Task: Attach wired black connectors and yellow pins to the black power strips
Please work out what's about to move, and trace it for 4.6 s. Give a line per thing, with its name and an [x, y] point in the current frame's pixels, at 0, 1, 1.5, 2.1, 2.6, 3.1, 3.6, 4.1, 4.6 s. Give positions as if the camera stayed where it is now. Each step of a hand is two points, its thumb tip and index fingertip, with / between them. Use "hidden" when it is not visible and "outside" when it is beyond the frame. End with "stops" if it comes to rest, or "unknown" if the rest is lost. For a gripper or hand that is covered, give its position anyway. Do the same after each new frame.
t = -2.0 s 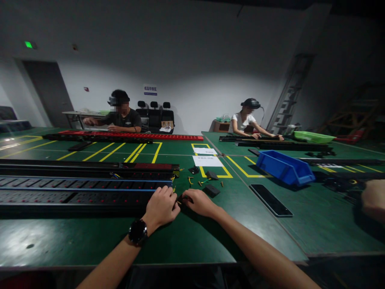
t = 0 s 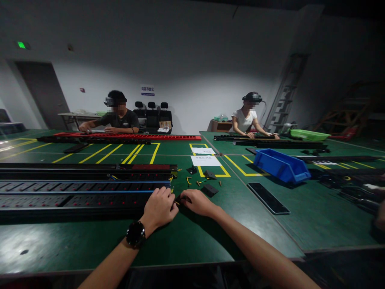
short yellow wire pin: [201, 182] [201, 182] [201, 182] [199, 182] [200, 182] [204, 175] [192, 181] [185, 185] [172, 178]
left hand: [174, 203]/[172, 203] [173, 202]/[172, 203] [174, 202]/[172, 203] [174, 203]/[172, 203] [174, 203]/[172, 203] [174, 203]/[172, 203] [177, 199]/[171, 200] [181, 190]/[179, 189] [173, 179]/[169, 182]
right hand: [184, 202]/[180, 201] [185, 201]/[180, 200] [187, 191]/[184, 189] [202, 179]/[198, 177] [204, 181]/[206, 182] [206, 171]/[207, 175] [195, 177]/[197, 180] [189, 181]/[189, 185] [193, 177]/[191, 177]

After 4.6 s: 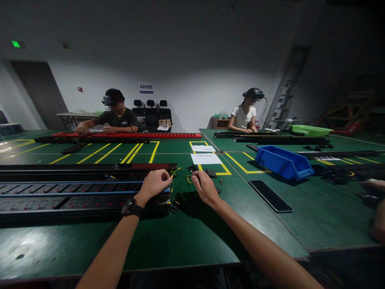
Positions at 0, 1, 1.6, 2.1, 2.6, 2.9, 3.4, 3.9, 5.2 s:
short yellow wire pin: [171, 177] [170, 179] [173, 186] [173, 188] [175, 188] [175, 188] [174, 189] [175, 188] hidden
left hand: [172, 178]/[169, 181] [171, 181]/[167, 185] [172, 185]/[172, 186] [171, 185]/[172, 187] [172, 186]/[172, 188] [172, 186]/[173, 188] [172, 185]/[173, 187] [173, 185]/[172, 188] [173, 193]/[178, 188]
right hand: [193, 176]/[191, 175] [190, 180]/[190, 182] [189, 183]/[190, 185] [186, 194]/[185, 191] [187, 196]/[186, 194] [187, 196]/[186, 194] [188, 197]/[185, 193] [188, 197]/[185, 194] [206, 211]/[207, 210]

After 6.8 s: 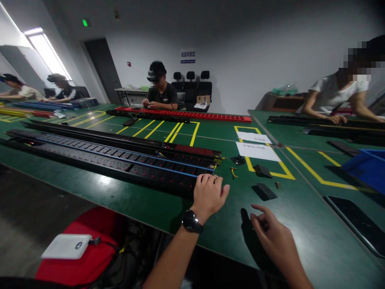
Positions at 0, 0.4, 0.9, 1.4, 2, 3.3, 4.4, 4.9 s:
flat black plastic cover: [264, 192] [264, 192] [264, 192] [246, 184] [226, 176] [220, 180] stops
left hand: [228, 185]/[224, 180] [227, 184]/[225, 179] [224, 182]/[223, 178] [223, 184]/[219, 173] stops
right hand: [252, 216]/[251, 208] [252, 213]/[249, 206] [265, 200]/[265, 194] unknown

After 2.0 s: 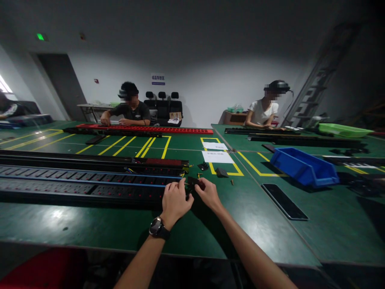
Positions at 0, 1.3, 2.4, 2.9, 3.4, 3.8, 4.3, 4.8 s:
right hand: [197, 185]/[195, 185] [193, 185]/[186, 181] [192, 181]/[187, 182] [194, 180]/[190, 182] [193, 182]/[190, 182] [193, 183]/[189, 183] [199, 183]/[199, 173] [202, 182]/[201, 184]

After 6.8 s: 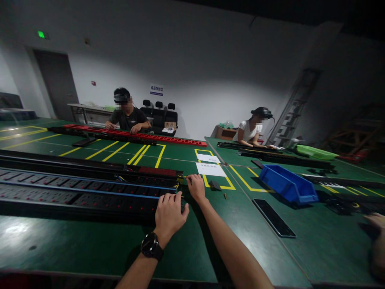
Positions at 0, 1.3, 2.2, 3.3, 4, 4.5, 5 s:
curved yellow wire pin: [185, 177] [184, 177] [193, 182] stops
small black connector: hidden hidden [198, 177] [190, 175] stops
right hand: [188, 178]/[187, 179] [189, 179]/[187, 180] [200, 179]/[199, 175] [192, 178]/[191, 177] [193, 178]/[192, 176] [192, 178]/[191, 176] [187, 180]/[187, 176]

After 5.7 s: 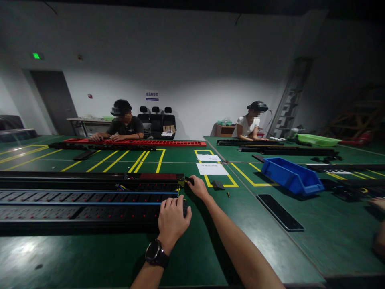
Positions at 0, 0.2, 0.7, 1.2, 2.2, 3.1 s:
small yellow brass pin: [229, 194] [229, 194] [225, 187] [218, 187] [198, 189] [198, 188]
left hand: [188, 207]/[184, 197] [188, 207]/[184, 197] [188, 206]/[184, 197] [188, 206]/[183, 196] [178, 182]/[178, 183] [175, 184]/[176, 186]
right hand: [189, 182]/[189, 180] [189, 183]/[189, 180] [221, 186]/[222, 186] [217, 188]/[215, 185] [199, 188]/[199, 189] [196, 193]/[197, 194]

